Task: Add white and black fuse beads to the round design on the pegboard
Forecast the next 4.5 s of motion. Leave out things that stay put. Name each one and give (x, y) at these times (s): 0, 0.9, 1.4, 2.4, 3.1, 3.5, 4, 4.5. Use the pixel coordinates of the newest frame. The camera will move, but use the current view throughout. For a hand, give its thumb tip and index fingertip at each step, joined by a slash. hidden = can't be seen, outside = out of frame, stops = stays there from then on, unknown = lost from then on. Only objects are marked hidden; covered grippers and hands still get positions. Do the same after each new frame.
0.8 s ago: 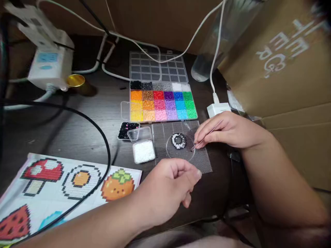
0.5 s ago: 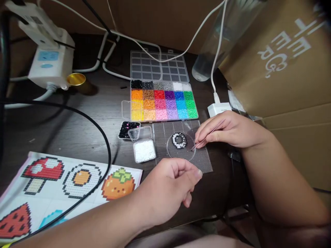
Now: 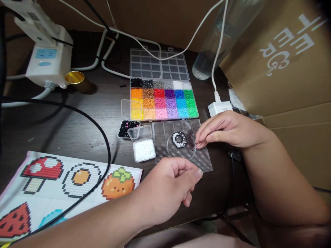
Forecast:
pink metal tweezers: (209, 134) (210, 132) (219, 132) (218, 142) (219, 140) (217, 136) stops
black fuse bead: hidden hidden (198, 150) (189, 160) (186, 155) stops
left hand: (205, 170)/(195, 183) (206, 169)/(196, 184) (197, 159)/(191, 177) (191, 155)/(190, 165) (186, 152)/(187, 163) stops
right hand: (204, 142)/(198, 143) (204, 141)/(199, 143) (219, 136)/(210, 137) (222, 144)/(211, 144) (222, 141)/(215, 138) (218, 140)/(217, 136) (217, 142)/(214, 138) (216, 141)/(214, 139)

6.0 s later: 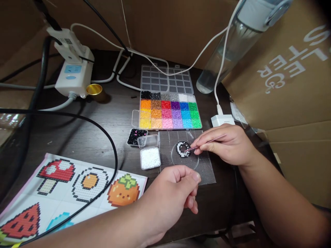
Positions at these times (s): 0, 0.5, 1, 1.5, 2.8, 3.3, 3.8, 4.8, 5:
pink metal tweezers: (208, 142) (206, 142) (221, 134) (222, 143) (220, 142) (220, 142) (220, 142) (206, 144) (218, 136)
left hand: (202, 171)/(196, 189) (200, 172)/(195, 188) (200, 167)/(193, 184) (190, 157)/(190, 170) (190, 157)/(191, 166) (191, 157)/(191, 167) (191, 157)/(193, 165) (212, 178)/(204, 195) (193, 158)/(196, 172)
right hand: (200, 148)/(195, 147) (198, 149)/(193, 147) (218, 137)/(215, 133) (224, 145)/(224, 142) (223, 144)/(220, 141) (220, 144)/(219, 142) (221, 144)/(218, 143) (197, 148)/(193, 145) (220, 138)/(218, 133)

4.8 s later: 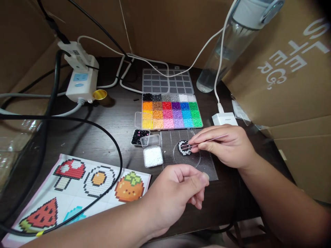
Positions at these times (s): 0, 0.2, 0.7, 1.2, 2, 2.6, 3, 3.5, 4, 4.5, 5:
pink metal tweezers: (205, 142) (214, 134) (221, 148) (220, 150) (220, 147) (221, 147) (228, 144) (200, 148) (184, 151) stops
left hand: (210, 174)/(204, 191) (192, 156)/(196, 168) (183, 148)/(189, 159) (186, 147)/(189, 157) (183, 148)/(190, 159) (184, 148)/(190, 159) (185, 150)/(191, 161) (213, 188)/(219, 203) (208, 196)/(216, 213) stops
right hand: (196, 147)/(192, 143) (217, 136)/(214, 131) (213, 156)/(212, 149) (213, 159)/(213, 153) (213, 154)/(212, 151) (213, 154)/(212, 150) (223, 148)/(224, 144) (189, 152)/(184, 149) (177, 153)/(170, 153) (178, 150)/(172, 152) (178, 150)/(172, 151)

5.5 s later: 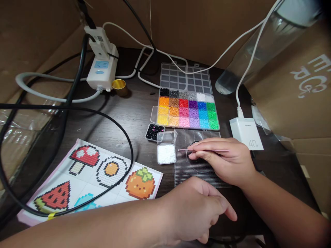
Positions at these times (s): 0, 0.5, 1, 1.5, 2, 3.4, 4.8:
pink metal tweezers: (203, 151) (205, 150) (234, 145) (227, 147) (227, 147) (227, 146) (229, 147)
white fuse bead: (178, 151) (180, 150) (207, 148) hidden hidden hidden hidden
left hand: (223, 205)/(234, 221) (223, 203)/(234, 220) (217, 189)/(224, 203) (218, 190)/(223, 204) (217, 189)/(224, 203) (201, 163)/(193, 146) (207, 163)/(201, 147)
right hand: (197, 150)/(191, 152) (198, 150)/(193, 150) (221, 146)/(217, 148) (217, 149)/(212, 151) (217, 148)/(212, 150) (217, 150)/(213, 151) (219, 151)/(215, 152)

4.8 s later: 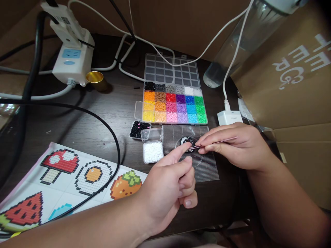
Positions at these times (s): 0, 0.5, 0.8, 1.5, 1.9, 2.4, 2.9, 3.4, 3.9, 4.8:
left hand: (193, 160)/(188, 143) (195, 161)/(188, 144) (192, 158)/(188, 141) (187, 158)/(187, 161) (188, 158)/(187, 162) (186, 158)/(186, 162) (187, 158)/(186, 164) (187, 158)/(186, 162) (187, 158)/(190, 157) (186, 160)/(192, 155)

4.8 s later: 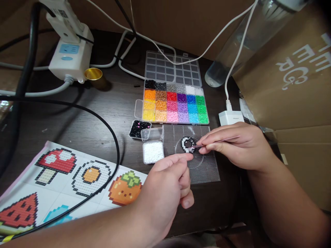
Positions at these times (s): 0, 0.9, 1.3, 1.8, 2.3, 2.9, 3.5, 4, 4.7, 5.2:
pink metal tweezers: (215, 141) (216, 141) (219, 139) (252, 157) (251, 163) (243, 160) (243, 159) (245, 131) (220, 139) (218, 140)
left hand: (188, 161)/(193, 155) (189, 161)/(192, 154) (190, 161)/(196, 157) (171, 135)/(208, 147) (161, 129)/(212, 141) (165, 131)/(213, 142) (164, 130)/(213, 144) (214, 165)/(217, 169) (221, 210)/(203, 218) (220, 209)/(203, 209)
right hand: (206, 145)/(202, 147) (206, 144)/(202, 147) (209, 144)/(205, 144) (248, 160)/(243, 153) (232, 166)/(237, 163) (229, 165)/(231, 161) (231, 164)/(228, 160) (232, 133)/(228, 135) (211, 142)/(206, 148) (207, 144)/(204, 149)

